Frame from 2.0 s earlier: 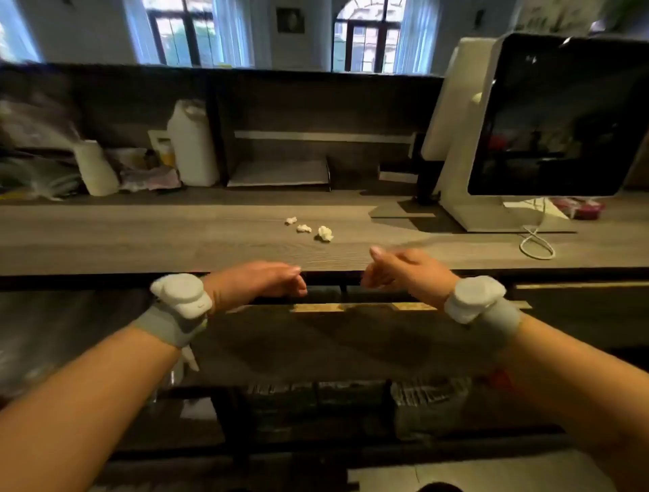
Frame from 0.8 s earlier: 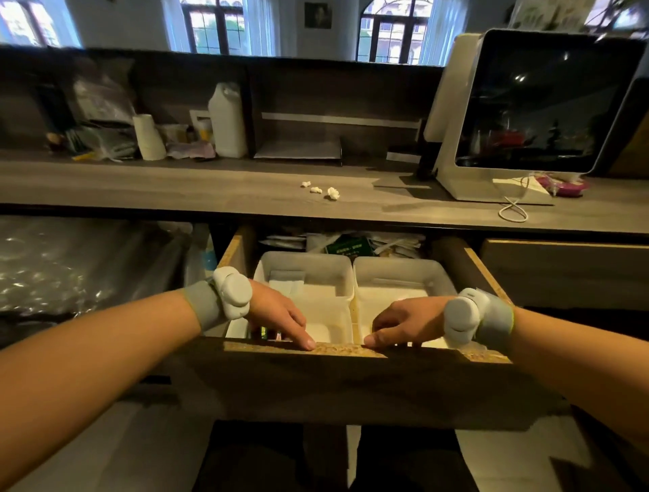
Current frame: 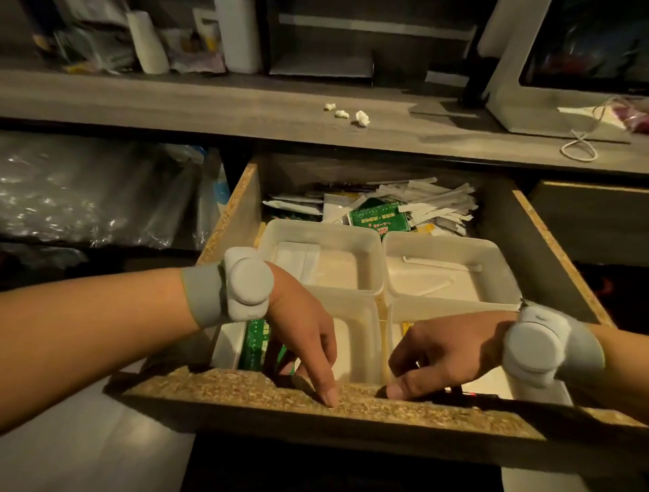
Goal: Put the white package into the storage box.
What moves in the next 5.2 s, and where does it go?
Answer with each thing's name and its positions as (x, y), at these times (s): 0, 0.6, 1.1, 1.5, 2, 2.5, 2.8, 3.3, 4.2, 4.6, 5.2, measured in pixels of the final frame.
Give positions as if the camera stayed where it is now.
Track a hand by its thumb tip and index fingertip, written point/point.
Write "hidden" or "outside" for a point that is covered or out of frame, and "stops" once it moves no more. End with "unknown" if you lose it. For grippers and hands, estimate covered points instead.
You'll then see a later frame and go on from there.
wooden drawer: (375, 320) (379, 289) stops
bundle of white paper-wrapped sticks: (431, 203) (431, 203) (423, 191) (425, 189) (427, 186) (427, 166) (437, 187) (439, 239) (427, 280) (432, 289) (442, 291)
left hand: (336, 396)/(308, 387) (365, 218)/(363, 218) (393, 214)/(391, 188) (407, 208)/(401, 187) (412, 196)/(418, 180) (404, 124)/(415, 144) (424, 122)/(437, 150) (456, 206)/(461, 215) (401, 274)/(403, 267) (430, 283)/(417, 277) (374, 221)/(367, 203)
right hand: (382, 380)/(407, 389) (430, 216)/(433, 206) (434, 218)/(436, 209) (428, 218)/(429, 199) (428, 200)/(427, 185) (415, 195)/(417, 196) (410, 208)/(413, 209) (407, 243)/(407, 236) (424, 276)/(420, 257) (427, 285)/(425, 273) (420, 217)/(429, 218)

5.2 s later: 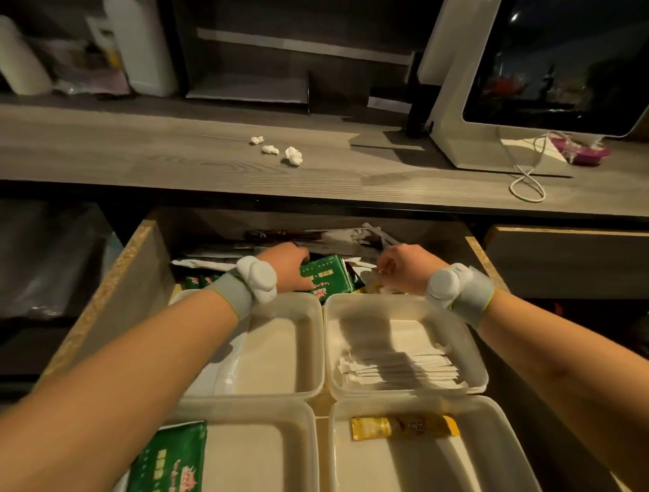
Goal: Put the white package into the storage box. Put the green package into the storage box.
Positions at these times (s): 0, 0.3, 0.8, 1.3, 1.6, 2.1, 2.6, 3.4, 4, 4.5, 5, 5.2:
stack of green tissue packets: (327, 277) (321, 264) (287, 254) (296, 269) (263, 274) (165, 270) (230, 271) (320, 283) (328, 259) (300, 268) (286, 276) (287, 273)
white plastic packet: hidden hidden (376, 251) (372, 255) (307, 291) (197, 358) (198, 366) stops
left hand: (315, 282)/(307, 256) (318, 269)/(315, 259) (293, 253)/(301, 246) (306, 250)/(318, 234) (275, 255)/(290, 242) (185, 260)/(193, 242) (249, 253)/(253, 255) (327, 277)/(321, 260) (325, 246)/(321, 229) (300, 253)/(312, 258) (295, 262)/(305, 268) (296, 258)/(310, 266)
right hand: (369, 276)/(380, 275) (358, 275)/(379, 279) (394, 253)/(393, 252) (395, 214)/(387, 214) (311, 236)/(312, 245) (245, 347)/(239, 349) (335, 259)/(348, 267) (380, 239)/(382, 233) (375, 228)/(373, 228) (369, 265)/(382, 263) (356, 272)/(363, 274) (376, 256)/(373, 258)

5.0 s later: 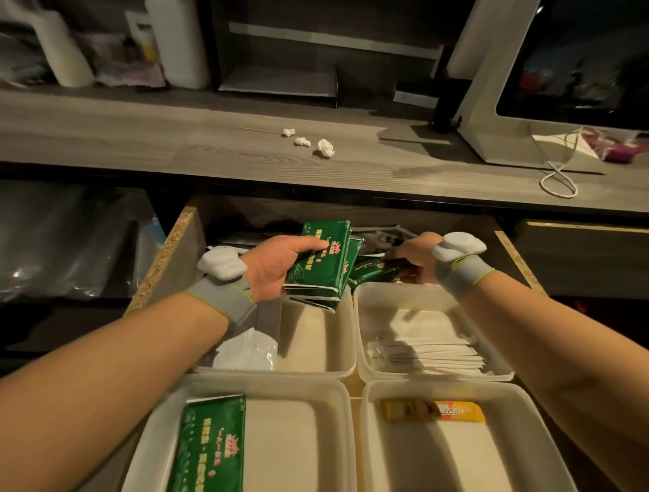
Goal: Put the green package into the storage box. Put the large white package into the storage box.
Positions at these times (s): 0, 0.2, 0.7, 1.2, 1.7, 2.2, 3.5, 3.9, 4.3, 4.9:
stack of green tissue packets: (321, 262) (323, 258) (338, 268) (308, 338) (294, 420) (303, 452) (305, 444) stops
large white plastic packets: hidden hidden hidden (299, 271) (299, 271) (299, 271) (297, 254) (302, 237) (287, 226) (304, 283)
left hand: (328, 249)/(337, 256) (331, 244)/(343, 254) (339, 256)/(356, 262) (310, 363)/(311, 311) (283, 425)/(289, 406) (280, 441)/(263, 388) (240, 254)/(245, 250) (253, 224)/(255, 218) (247, 220)/(251, 225) (287, 279)/(307, 273)
right hand: (384, 262)/(390, 265) (406, 246)/(404, 248) (370, 241)/(351, 251) (306, 365)/(306, 278) (293, 450)/(287, 396) (302, 422)/(293, 398) (310, 253)/(319, 250) (334, 234)/(339, 230) (353, 205)/(361, 201) (341, 258)/(344, 264)

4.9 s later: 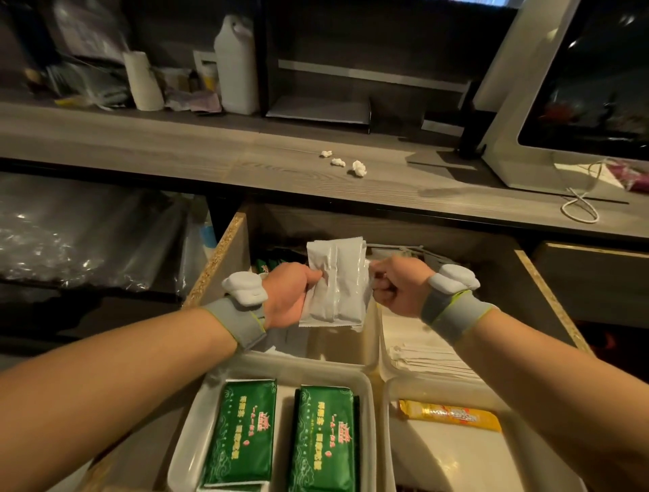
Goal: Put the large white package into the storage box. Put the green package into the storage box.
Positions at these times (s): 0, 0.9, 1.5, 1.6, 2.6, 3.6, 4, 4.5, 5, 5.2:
large white plastic packets: (337, 283) (330, 327) stops
stack of green tissue packets: (269, 267) (269, 267) (269, 267) (308, 270) (318, 267) (320, 243) (326, 237) (326, 249) (370, 247) (364, 273)
left hand: (322, 279)/(339, 276) (316, 314)/(308, 299) (284, 246)/(274, 256) (288, 249)/(273, 259) (320, 268)/(311, 246) (314, 246)/(320, 229) (324, 246)/(326, 224) (328, 257)/(327, 226) (388, 224)/(377, 227) (381, 251)/(363, 247)
right hand: (370, 264)/(373, 268) (344, 309)/(349, 295) (345, 254)/(345, 261) (339, 254)/(342, 264) (341, 253)/(340, 261) (327, 244)/(330, 224) (330, 249)/(335, 221) (330, 259)/(332, 231) (364, 242)/(369, 224) (359, 272)/(362, 249)

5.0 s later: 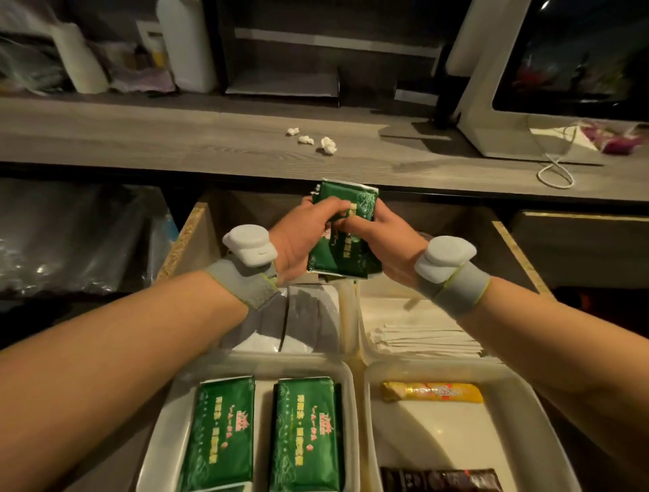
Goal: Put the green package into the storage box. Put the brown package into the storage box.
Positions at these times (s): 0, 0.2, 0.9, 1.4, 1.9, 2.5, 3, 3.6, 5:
stack of green tissue packets: (343, 229) (338, 257) (234, 393) (225, 421) (218, 420) stops
bunch of brown coffee sachets: (303, 239) (303, 239) (303, 239) (303, 239) (303, 239) (313, 245) (312, 234) (343, 228) (458, 433)
left hand: (357, 205)/(348, 207) (350, 234)/(334, 230) (227, 364)/(236, 350) (227, 381)/(219, 365) (289, 252)/(294, 226) (299, 256)/(292, 250) (302, 240)/(304, 224) (339, 238)/(342, 221) (373, 262)/(362, 262)
right hand: (333, 226)/(339, 205) (330, 258)/(333, 233) (222, 385)/(231, 378) (217, 409)/(261, 399) (336, 247)/(345, 248) (320, 256)/(325, 242) (311, 236)/(314, 230) (337, 241)/(341, 235) (426, 344)/(424, 337)

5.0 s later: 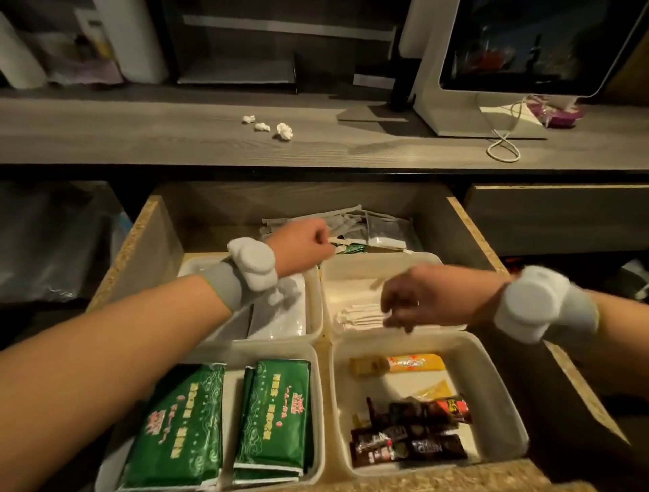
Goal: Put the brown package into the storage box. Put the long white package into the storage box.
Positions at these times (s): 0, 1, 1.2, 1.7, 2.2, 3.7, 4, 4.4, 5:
bundle of long white wrapped sticks: (335, 225) (310, 238) (309, 241) (301, 240) (294, 216) (322, 226) (338, 236) (366, 255) (368, 268)
left hand: (333, 244)/(323, 246) (308, 261)/(288, 258) (296, 255)/(287, 255) (289, 246)/(284, 250) (286, 225)/(279, 217) (280, 119)/(302, 137) (347, 162)/(361, 194) (378, 217)/(397, 222) (384, 223)/(399, 225)
right hand: (383, 317)/(383, 311) (315, 258)/(321, 246) (319, 249)/(323, 241) (304, 239)/(305, 241) (296, 222)/(301, 217) (304, 249)/(308, 247) (315, 260)/(315, 252) (341, 273)/(346, 268) (343, 279)/(349, 265)

